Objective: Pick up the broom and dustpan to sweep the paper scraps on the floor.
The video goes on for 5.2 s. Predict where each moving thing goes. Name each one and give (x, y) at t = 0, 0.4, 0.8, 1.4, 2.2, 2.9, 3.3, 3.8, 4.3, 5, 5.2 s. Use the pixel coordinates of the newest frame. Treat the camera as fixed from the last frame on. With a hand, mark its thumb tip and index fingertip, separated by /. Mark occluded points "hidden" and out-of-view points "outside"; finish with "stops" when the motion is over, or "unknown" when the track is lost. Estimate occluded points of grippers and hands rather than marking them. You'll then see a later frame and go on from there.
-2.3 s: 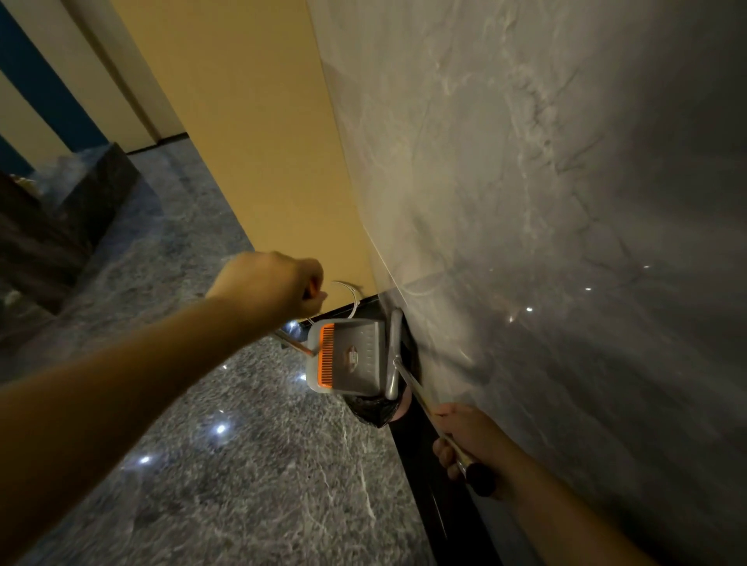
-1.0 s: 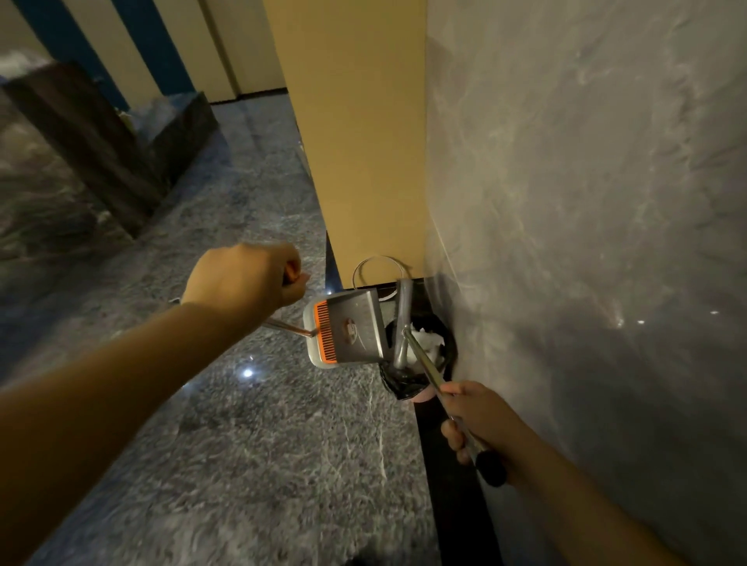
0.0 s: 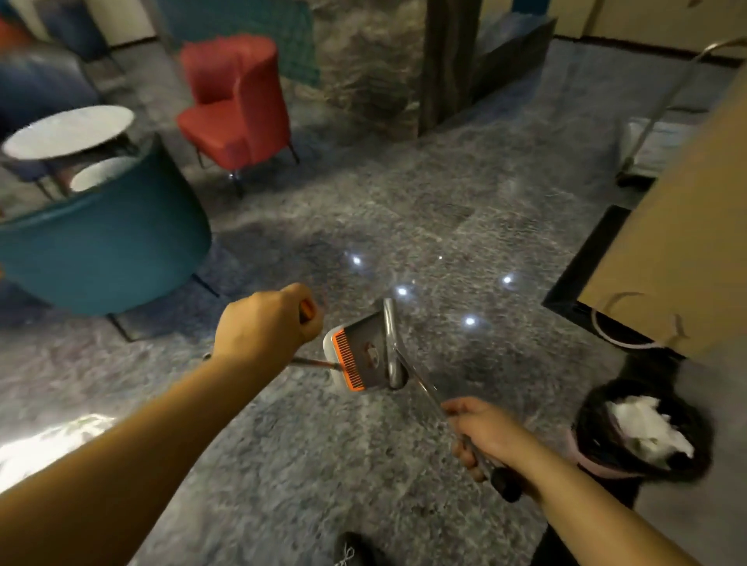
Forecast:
gray broom with metal handle: (417, 376) (255, 364) (143, 349) outside outside outside outside outside outside outside outside
gray dustpan with orange comb: (361, 355) (181, 364) (53, 373) outside outside outside outside outside outside outside outside
left hand: (314, 307)/(302, 311) (125, 342)/(108, 349) outside outside outside outside outside outside outside outside outside
right hand: (450, 420)/(437, 413) (287, 383)/(276, 380) (181, 348)/(172, 354) (12, 339)/(6, 346) outside outside outside outside outside outside outside

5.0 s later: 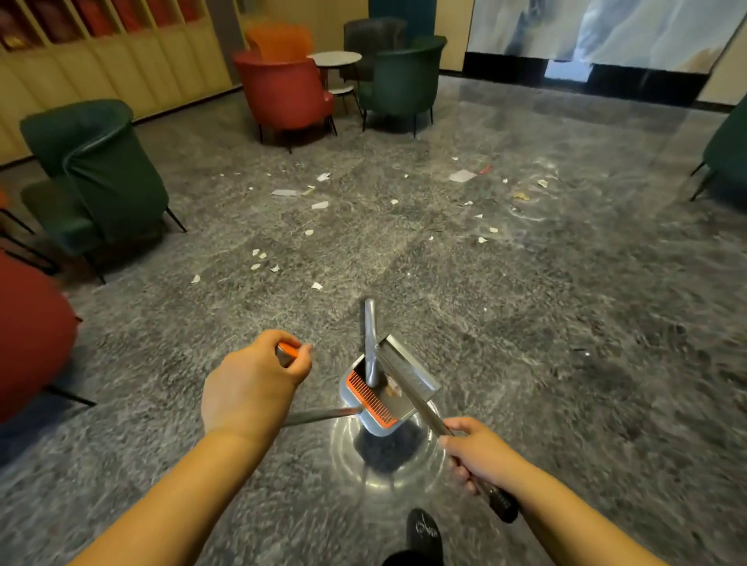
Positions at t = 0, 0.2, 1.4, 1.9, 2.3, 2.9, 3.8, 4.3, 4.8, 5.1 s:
gray broom with metal handle: (406, 386) (389, 322) (247, 192) (195, 179) (167, 180) (163, 195) (245, 177) (251, 158) (210, 134) (201, 121)
gray dustpan with orange comb: (386, 390) (371, 308) (222, 167) (163, 164) (126, 182) (126, 181) (172, 156) (196, 146) (168, 115) (160, 101)
left hand: (307, 347)/(294, 355) (298, 280)/(289, 287) (179, 156)/(174, 161) (123, 161)/(118, 162) (98, 178)/(94, 183) (95, 175)/(91, 180) (155, 146)/(151, 146) (172, 135)/(167, 138) (147, 108)/(144, 110) (141, 96)/(137, 99)
right hand: (443, 441)/(437, 429) (423, 358)/(419, 351) (269, 201)/(267, 199) (216, 181)/(216, 183) (184, 181)/(185, 182) (176, 195)/(176, 196) (256, 176)/(256, 178) (260, 161)/(259, 159) (218, 138)/(219, 138) (207, 126)/(208, 125)

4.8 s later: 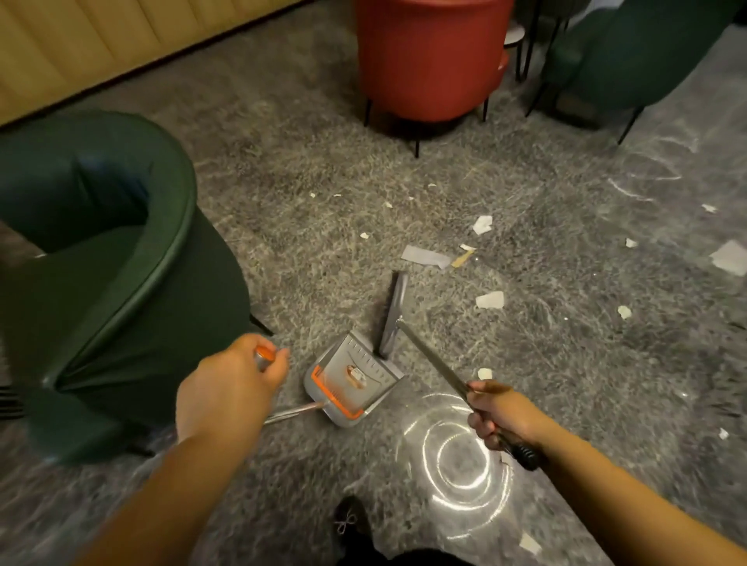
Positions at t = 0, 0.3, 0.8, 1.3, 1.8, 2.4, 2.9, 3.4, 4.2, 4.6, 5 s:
gray broom with metal handle: (432, 356) (390, 281) (365, 175) (317, 123) (296, 100) (310, 108) (337, 132) (392, 166) (519, 209) (509, 165) (451, 112)
gray dustpan with orange comb: (351, 378) (307, 278) (309, 155) (277, 97) (265, 64) (276, 62) (298, 91) (345, 113) (450, 128) (446, 109) (406, 75)
long gray paper strip: (426, 257) (426, 257) (426, 257) (426, 257) (426, 257) (426, 257) (426, 257) (426, 257) (529, 305) (552, 317) (552, 317)
yellow paper strip: (462, 259) (462, 259) (462, 259) (462, 259) (462, 259) (462, 259) (462, 259) (462, 259) (528, 287) stops
oblong white paper scrap: (490, 300) (490, 300) (490, 300) (490, 300) (490, 300) (490, 300) (490, 300) (490, 300) (512, 314) stops
narrow cream paper scrap: (467, 247) (467, 247) (467, 247) (467, 247) (467, 247) (467, 247) (467, 247) (467, 247) (540, 271) stops
left hand: (284, 350)/(272, 361) (249, 261)/(238, 270) (262, 135)/(256, 148) (237, 78)/(231, 90) (231, 56)/(226, 62) (245, 56)/(240, 55) (268, 73)/(263, 80) (317, 91)/(308, 97) (431, 100)/(422, 101) (424, 83)/(416, 84) (386, 49)/(378, 52)
right hand: (468, 396)/(466, 387) (417, 315)/(416, 308) (388, 195)/(387, 191) (336, 134)/(335, 133) (314, 111)/(313, 108) (328, 120)/(323, 113) (350, 143)/(348, 141) (406, 181)/(405, 180) (526, 226)/(523, 226) (512, 182)/(513, 182) (454, 127)/(456, 128)

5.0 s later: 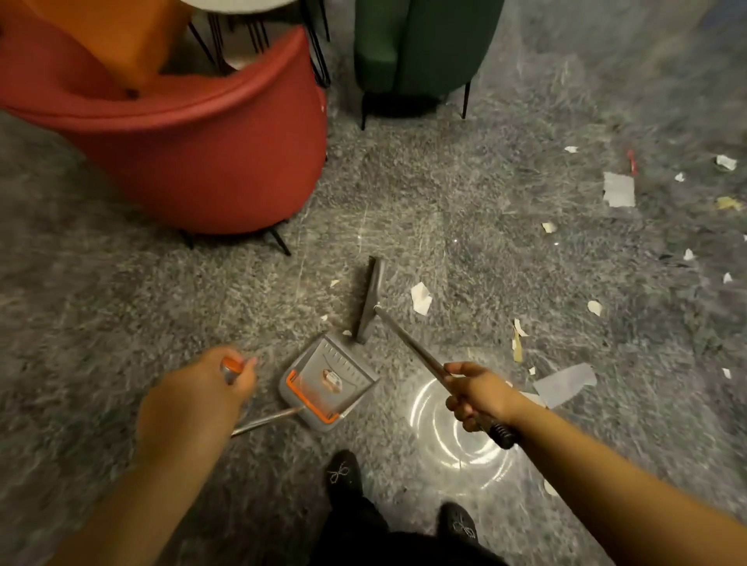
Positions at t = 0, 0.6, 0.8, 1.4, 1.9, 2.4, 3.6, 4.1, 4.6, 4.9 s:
gray broom with metal handle: (411, 342) (319, 293) (327, 280) (382, 301) (499, 345) (670, 417) outside (692, 434) (664, 402) (693, 435)
gray dustpan with orange comb: (328, 382) (234, 302) (243, 277) (295, 283) (420, 284) (602, 321) (722, 369) (709, 356) (703, 356) (703, 373)
long gray paper strip: (565, 384) (565, 384) (565, 384) (565, 384) (565, 384) (608, 404) (635, 424) (570, 385) hidden hidden
yellow paper strip: (517, 348) (517, 348) (517, 348) (517, 348) (517, 348) (610, 380) outside hidden hidden hidden
angular white paper scrap: (420, 299) (420, 299) (420, 299) (420, 299) (508, 300) (694, 371) outside outside hidden hidden
oblong white paper scrap: (532, 400) (532, 400) (532, 400) (532, 400) (532, 400) (532, 400) (532, 400) (539, 385) hidden hidden
narrow cream paper scrap: (519, 328) (519, 328) (519, 328) (519, 328) (519, 328) (708, 352) outside outside (596, 364) (596, 364)
left hand: (252, 358)/(240, 374) (187, 301)/(168, 317) (198, 267)/(183, 283) (261, 249)/(246, 254) (387, 251)/(372, 253) (567, 279)/(548, 277) outside/(739, 297) outside outside outside/(745, 300)
right hand: (445, 379)/(441, 370) (348, 311)/(345, 307) (356, 296)/(352, 293) (413, 324)/(400, 324) (521, 380)/(512, 373) (698, 466)/(688, 457) outside (689, 490)/(679, 478) (662, 449)/(659, 440) (685, 487)/(683, 476)

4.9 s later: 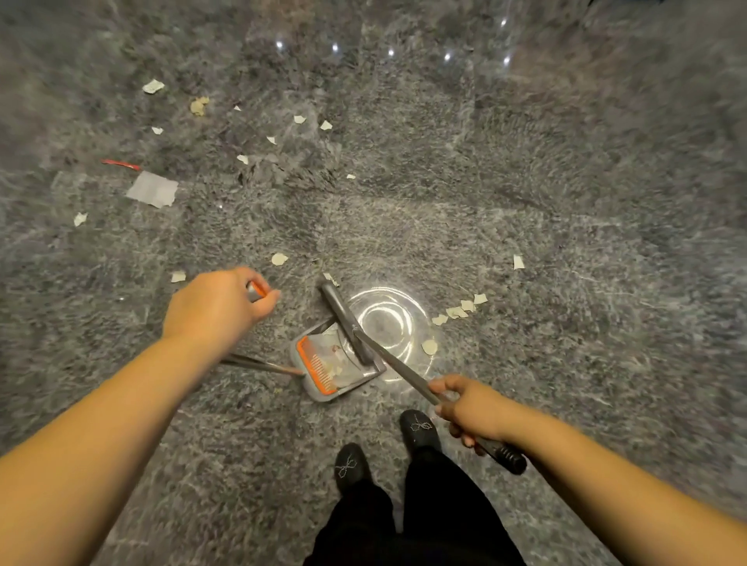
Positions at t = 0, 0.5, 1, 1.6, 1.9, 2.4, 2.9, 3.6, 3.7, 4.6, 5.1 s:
gray broom with metal handle: (393, 363) (528, 324) (624, 254) (590, 267) (554, 301) (473, 372) (468, 394) (462, 380) (457, 370) (377, 211) (322, 250)
gray dustpan with orange comb: (335, 357) (439, 340) (501, 292) (490, 296) (479, 316) (455, 359) (440, 371) (414, 376) (400, 373) (251, 288) (240, 267)
rectangular white paper scrap: (518, 261) (518, 261) (518, 261) (484, 291) (466, 306) hidden hidden hidden hidden hidden hidden
left hand: (278, 288)/(262, 294) (405, 275)/(389, 273) (456, 253)/(446, 251) (428, 263)/(421, 261) (432, 272)/(416, 272) (430, 278)/(412, 284) (409, 288)/(390, 293) (348, 318)/(329, 322) (320, 324)/(301, 331) (170, 253)/(155, 268) (152, 239)/(135, 252)
right hand: (438, 405)/(428, 385) (567, 370)/(557, 356) (653, 280)/(641, 275) (625, 302)/(610, 296) (598, 348)/(581, 337) (514, 420)/(498, 403) (514, 437)/(498, 425) (508, 432)/(503, 423) (504, 421)/(497, 409) (416, 226)/(417, 225) (366, 249)/(362, 249)

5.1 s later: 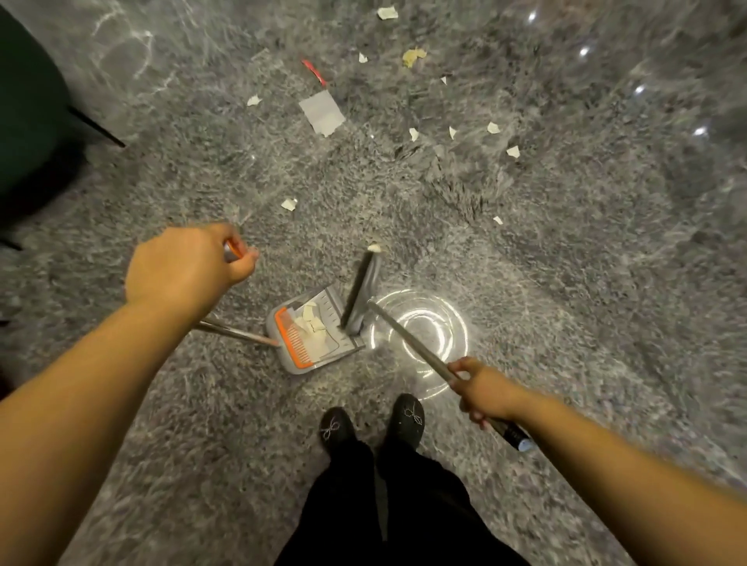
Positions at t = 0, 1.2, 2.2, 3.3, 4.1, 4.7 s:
gray broom with metal handle: (409, 338) (333, 208) (218, 286) (262, 95) (197, 59) outside
gray dustpan with orange comb: (314, 331) (135, 290) (121, 309) (115, 101) (99, 45) outside
left hand: (256, 253)/(233, 259) (24, 257)/outside outside (49, 51)/(39, 61) (10, 4)/(2, 16) outside
right hand: (450, 378)/(448, 369) (365, 236)/(369, 229) (270, 302)/(266, 299) (289, 110)/(297, 113) (235, 77)/(233, 75) outside

